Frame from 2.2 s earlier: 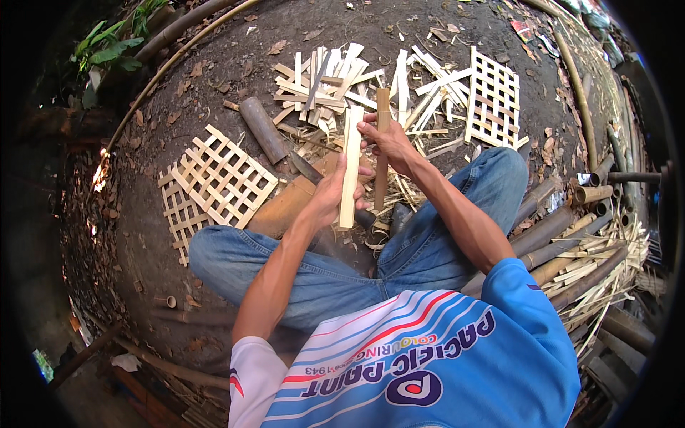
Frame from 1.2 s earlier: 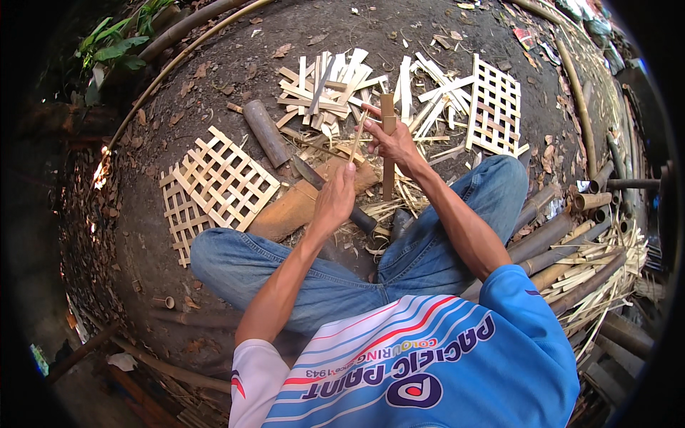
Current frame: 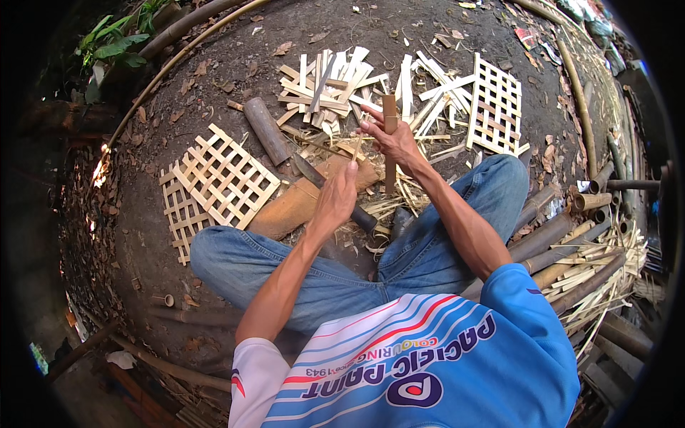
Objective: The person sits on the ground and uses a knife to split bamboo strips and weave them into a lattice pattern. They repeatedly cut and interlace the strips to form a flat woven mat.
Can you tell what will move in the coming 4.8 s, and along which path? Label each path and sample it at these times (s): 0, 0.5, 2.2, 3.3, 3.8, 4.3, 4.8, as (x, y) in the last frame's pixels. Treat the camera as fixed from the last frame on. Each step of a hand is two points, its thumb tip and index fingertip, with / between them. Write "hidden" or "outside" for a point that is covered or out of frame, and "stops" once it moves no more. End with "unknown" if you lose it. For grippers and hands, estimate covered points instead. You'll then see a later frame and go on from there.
pale bamboo strips: (352, 160) (364, 163) (362, 171) (342, 162) (340, 157) (350, 164) (349, 166)
brown-backed bamboo strip: (390, 146) (392, 144) (350, 174) (330, 162) (325, 159) (341, 164) (339, 161)
left hand: (353, 163)/(349, 179) (354, 160)/(362, 192) (364, 167)/(368, 180) (342, 157)/(346, 164) (340, 155)/(345, 161) (347, 159)/(359, 162) (344, 159)/(355, 158)
right hand: (364, 123)/(362, 112) (378, 111)/(369, 123) (386, 112)/(383, 114) (350, 139)/(356, 156) (387, 112)/(384, 127) (364, 124)/(367, 115) (355, 136)/(355, 128)

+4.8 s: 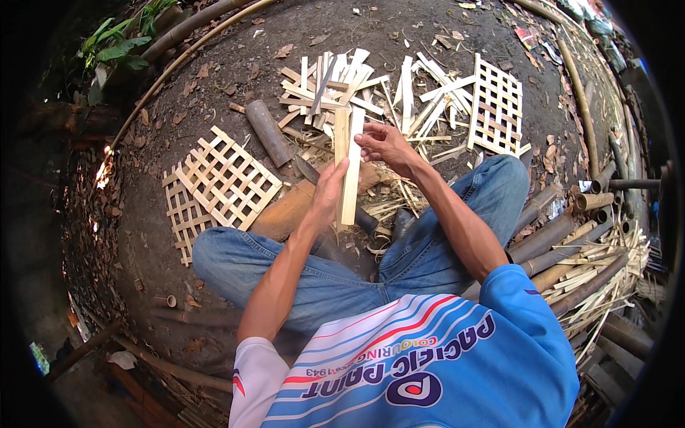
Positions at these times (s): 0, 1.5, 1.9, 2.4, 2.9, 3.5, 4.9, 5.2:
brown-backed bamboo strip: (340, 163) hidden (356, 169) (364, 162) (362, 175) (382, 157) (400, 144) (392, 159)
left hand: (345, 160)/(356, 159) (359, 162)/(366, 168) (345, 152)/(361, 163) (361, 165)/(361, 164) (360, 164)/(361, 168) (354, 163)/(360, 176) (344, 158)/(356, 173) (340, 157)/(354, 168)
right hand: (356, 137)/(357, 129) (358, 129)/(354, 138) (358, 130)/(359, 140) (357, 132)/(354, 133) (353, 138)/(352, 141) (367, 121)/(363, 131) (377, 116)/(382, 124) (358, 141)/(370, 149)

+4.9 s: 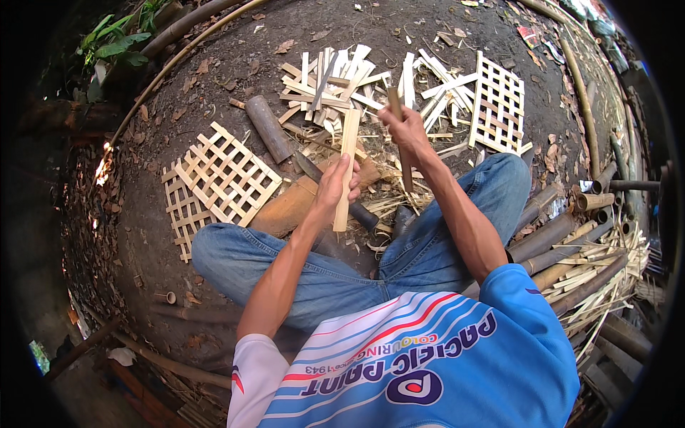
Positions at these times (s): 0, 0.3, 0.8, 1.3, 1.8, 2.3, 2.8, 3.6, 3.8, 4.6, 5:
pale bamboo strips: (346, 170) (343, 168) (342, 169) (348, 172) (351, 176) (349, 176) (349, 166) (351, 171) (350, 173) (353, 183) (347, 180)
brown-backed bamboo strip: (401, 141) (393, 156) (387, 158) (394, 145) (395, 140) (396, 140) (393, 151) (399, 140) (399, 139) (393, 142) (386, 157)
left hand: (345, 154)/(357, 169) (341, 153)/(354, 165) (335, 153)/(354, 159) (344, 155)/(364, 166) (344, 154)/(365, 175) (341, 155)/(360, 176) (344, 155)/(355, 176) (346, 155)/(359, 178) (345, 155)/(359, 178) (348, 154)/(361, 188) (342, 153)/(354, 185)
right hand: (379, 112)/(384, 121) (359, 138)/(371, 145) (354, 147)/(360, 148) (367, 116)/(369, 120) (366, 119)/(363, 116) (369, 118)/(366, 114) (363, 127)/(370, 133) (370, 116)/(368, 120) (369, 115)/(367, 120) (365, 120)/(367, 125) (384, 106)/(367, 118)

